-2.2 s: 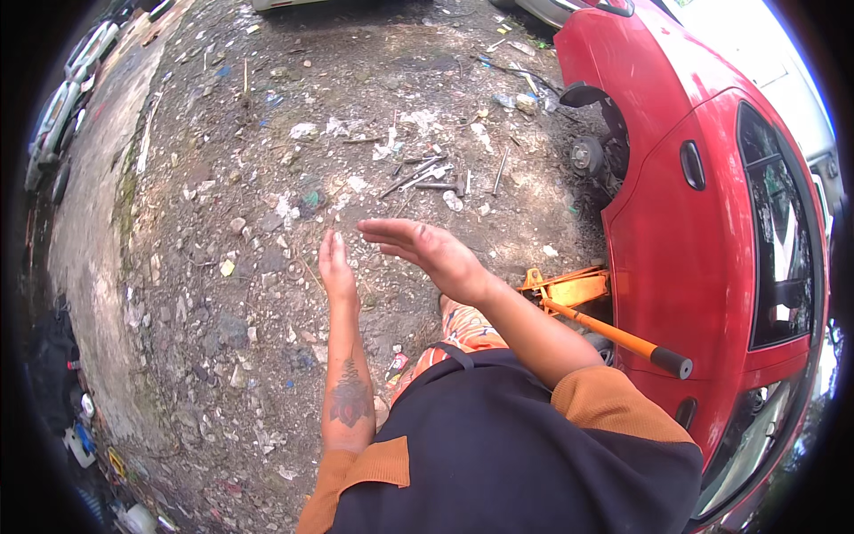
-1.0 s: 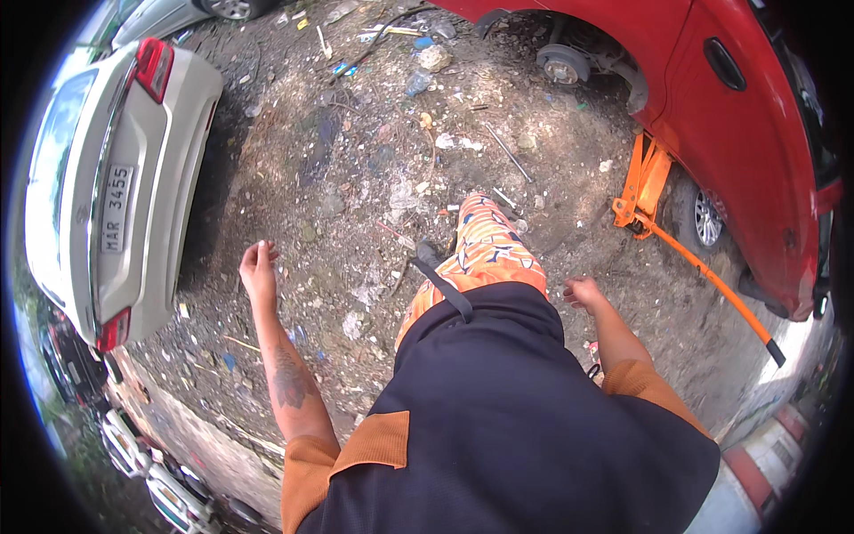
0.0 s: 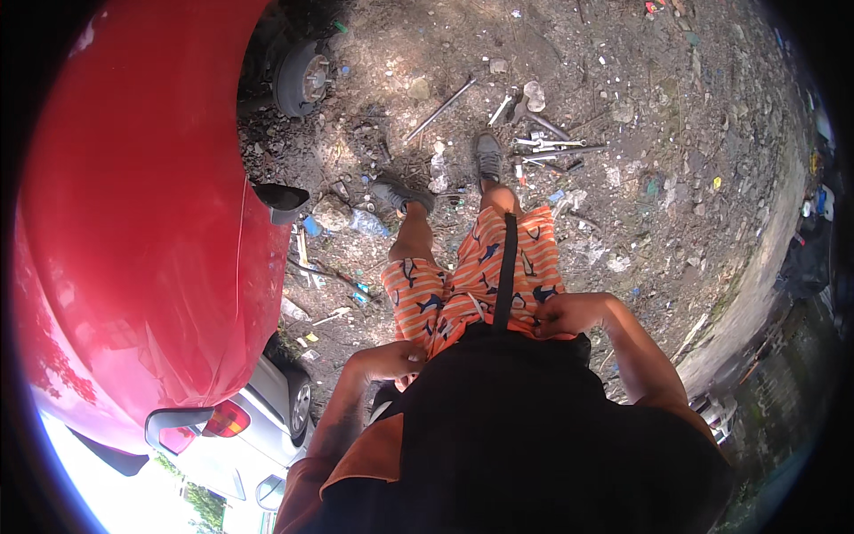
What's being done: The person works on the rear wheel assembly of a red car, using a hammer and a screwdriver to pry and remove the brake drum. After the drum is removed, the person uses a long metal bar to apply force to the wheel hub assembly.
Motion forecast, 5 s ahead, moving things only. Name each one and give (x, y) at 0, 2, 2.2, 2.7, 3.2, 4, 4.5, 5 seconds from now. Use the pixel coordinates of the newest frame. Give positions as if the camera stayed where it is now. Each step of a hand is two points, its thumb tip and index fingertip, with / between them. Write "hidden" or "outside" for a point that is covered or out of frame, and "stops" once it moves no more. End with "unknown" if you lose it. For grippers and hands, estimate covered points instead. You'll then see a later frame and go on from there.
black and orange screwdriver: hidden (297, 87) (286, 76) (279, 84) (279, 87) (271, 88) (278, 86) (271, 88)
short steel sledge hammer: (526, 115) hidden hidden (492, 82) (275, 61) (285, 52) (283, 67) (281, 86)
left hand: (425, 371)/(427, 372) (284, 55)/(286, 64) (288, 51)/(292, 63) (290, 72)/(295, 81) (293, 77)/(290, 71) (279, 78)/(288, 80) (288, 77)/(288, 71) (294, 74)/(277, 69)
right hand: (534, 338)/(549, 337) (545, 126)/(554, 121) (538, 126)/(548, 122) (494, 93)/(504, 89) (292, 86)/(288, 69) (301, 80)/(285, 53) (298, 86)/(271, 76) (301, 95)/(266, 97)

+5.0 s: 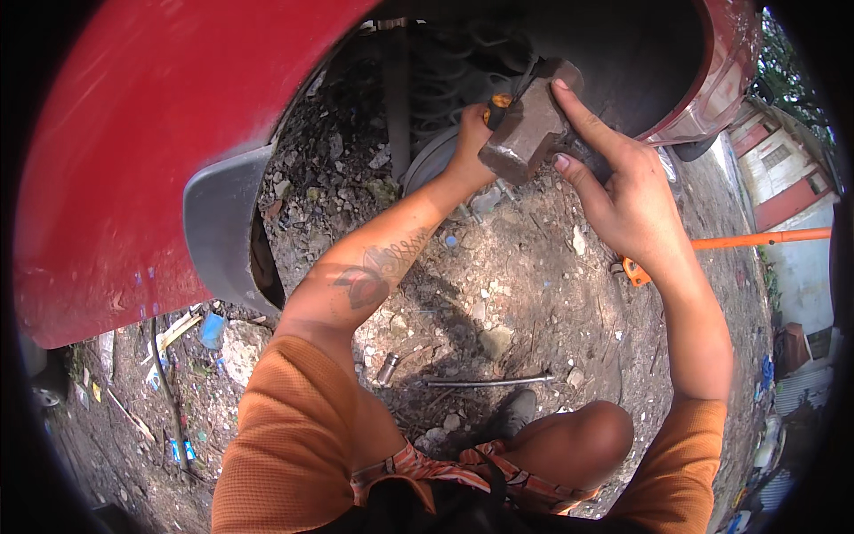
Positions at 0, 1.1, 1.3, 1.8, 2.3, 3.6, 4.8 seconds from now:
black and orange screwdriver: (495, 115) (500, 122) (499, 123) (502, 103) (507, 115) (507, 132) (506, 134)
short steel sledge hammer: (536, 123) (557, 12) (511, 79) (503, 47) (509, 78) (517, 87) (514, 86)
left hand: (541, 143)/(544, 111) (524, 128)/(515, 138) (523, 119)/(518, 129) (522, 125)/(523, 119) (523, 126)/(528, 101) (528, 141)/(527, 117) (526, 147)/(514, 145)
right hand: (576, 160)/(566, 86) (589, 49)/outside (548, 88)/(533, 31) (538, 68)/(526, 13) (547, 95)/(528, 35) (552, 108)/(536, 45) (545, 115)/(539, 50)

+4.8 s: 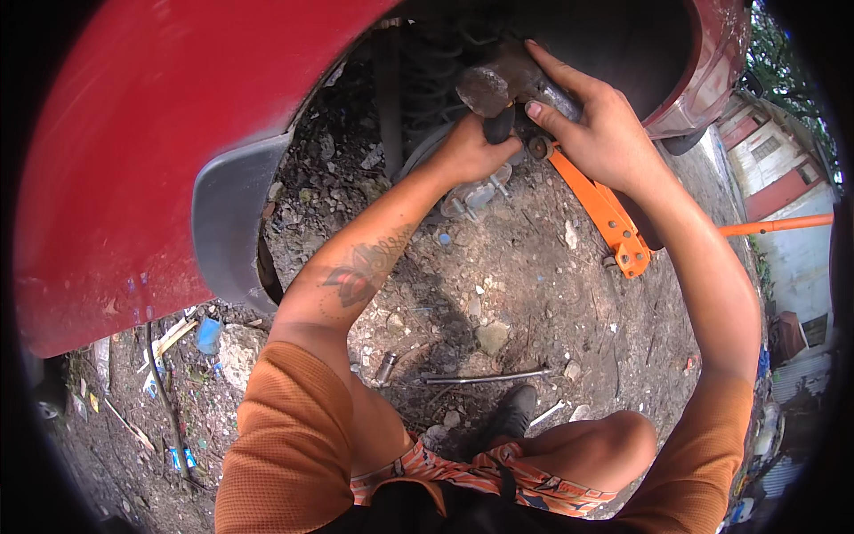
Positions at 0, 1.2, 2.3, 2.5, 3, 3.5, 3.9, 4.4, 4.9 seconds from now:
black and orange screwdriver: (498, 128) hidden (533, 134) (531, 137) (518, 139) (510, 127) (507, 128) (516, 134) (534, 132)
short steel sledge hammer: (507, 80) (554, 108) (624, 89) (620, 82) (568, 97) (619, 91) (606, 96) (590, 99) (590, 95)
left hand: (518, 140)/(506, 138) (541, 155)/(540, 136) (534, 161)/(516, 158) (531, 158)/(513, 158) (527, 155)/(517, 150) (520, 150)/(501, 158) (524, 150)/(505, 156) (529, 154)/(516, 153) (542, 155)/(522, 155)
right hand: (538, 108)/(531, 45) (580, 140)/(577, 69) (630, 125)/(654, 67) (623, 118)/(646, 63) (592, 123)/(611, 67) (624, 121)/(640, 75) (616, 127)/(632, 76) (601, 132)/(619, 78) (600, 121)/(619, 70)

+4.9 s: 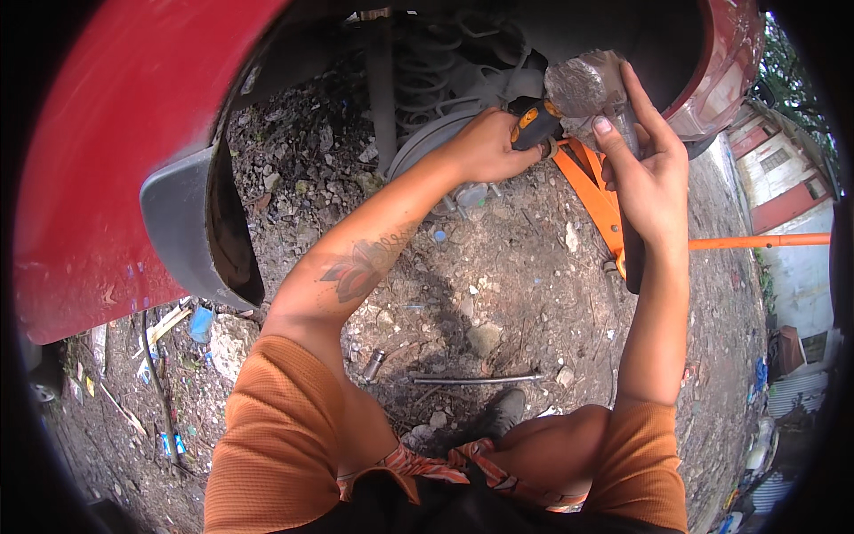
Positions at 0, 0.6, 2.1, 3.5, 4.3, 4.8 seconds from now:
black and orange screwdriver: (531, 128) (518, 134) (491, 119) (494, 92) (492, 109) (497, 113)
short steel sledge hammer: (590, 89) (572, 94) (631, 79) (631, 119) (612, 123) (604, 104)
left hand: (538, 153)/(517, 152) (530, 154)/(514, 150) (508, 143)/(509, 142) (520, 119)/(518, 132) (508, 140)/(505, 142) (498, 140)/(499, 146)
right hand: (600, 118)/(622, 64) (585, 129)/(605, 75) (640, 115)/(663, 65) (638, 148)/(655, 106) (622, 150)/(641, 103) unknown

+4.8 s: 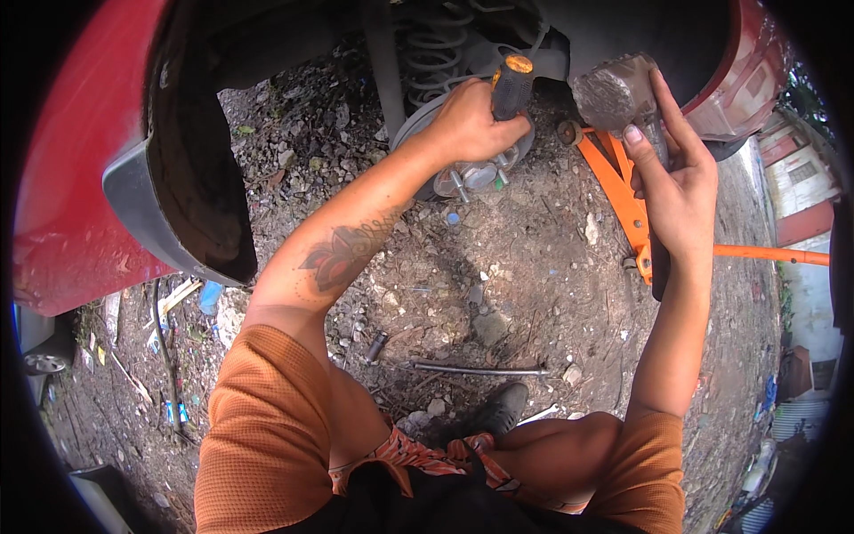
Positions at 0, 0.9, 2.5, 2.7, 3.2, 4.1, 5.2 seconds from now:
black and orange screwdriver: (510, 92) (515, 113) (515, 107) (513, 104) (516, 104) (520, 89) (508, 85)
short steel sledge hammer: (621, 81) (583, 16) (504, 46) outside outside (506, 30) (510, 21)
left hand: (510, 121)/(511, 127) (522, 132)/(508, 131) (529, 119)/(513, 121) (529, 123)/(510, 126) (527, 123)/(515, 122) (521, 108)/(513, 96) (514, 106)/(490, 111)

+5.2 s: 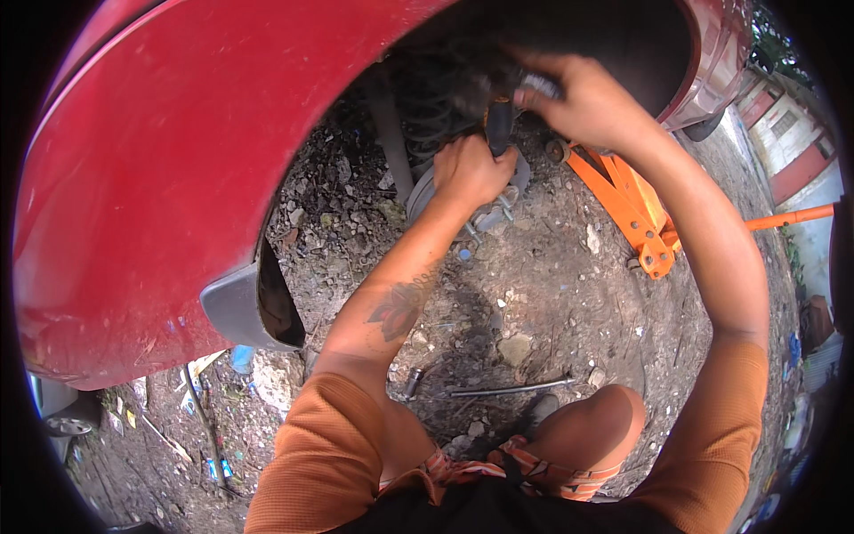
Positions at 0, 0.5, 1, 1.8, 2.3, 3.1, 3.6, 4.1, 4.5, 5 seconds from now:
black and orange screwdriver: (499, 129) (418, 158) (416, 149) (468, 152) (456, 164) (476, 152) (477, 148) (509, 142) (504, 136) (522, 139)
short steel sledge hammer: (496, 80) (562, 171) (570, 306) (570, 307) (569, 306) (569, 306) (569, 306) (568, 306) (568, 305) (591, 104)
gray brake drum with wheel studs: (474, 198) (476, 191) (499, 198) (490, 197) (488, 195) (482, 197) stops
left hand: (507, 149)/(486, 156) (452, 163)/(452, 142) (463, 158)/(484, 129) (497, 169)/(512, 152) (494, 182)/(510, 160) (497, 173)/(515, 156) (497, 170)/(511, 153) (525, 162)/(516, 159) (519, 161)/(512, 152) (526, 163)/(519, 153)
right hand: (520, 86)/(507, 45) (569, 192)/(577, 162) (585, 314)/(577, 306) (587, 314)/(577, 302) (586, 314)/(577, 302) (589, 313)/(581, 307) (588, 313)/(580, 307) (587, 312)/(579, 305) (581, 309)/(577, 303) (615, 121)/(614, 71)

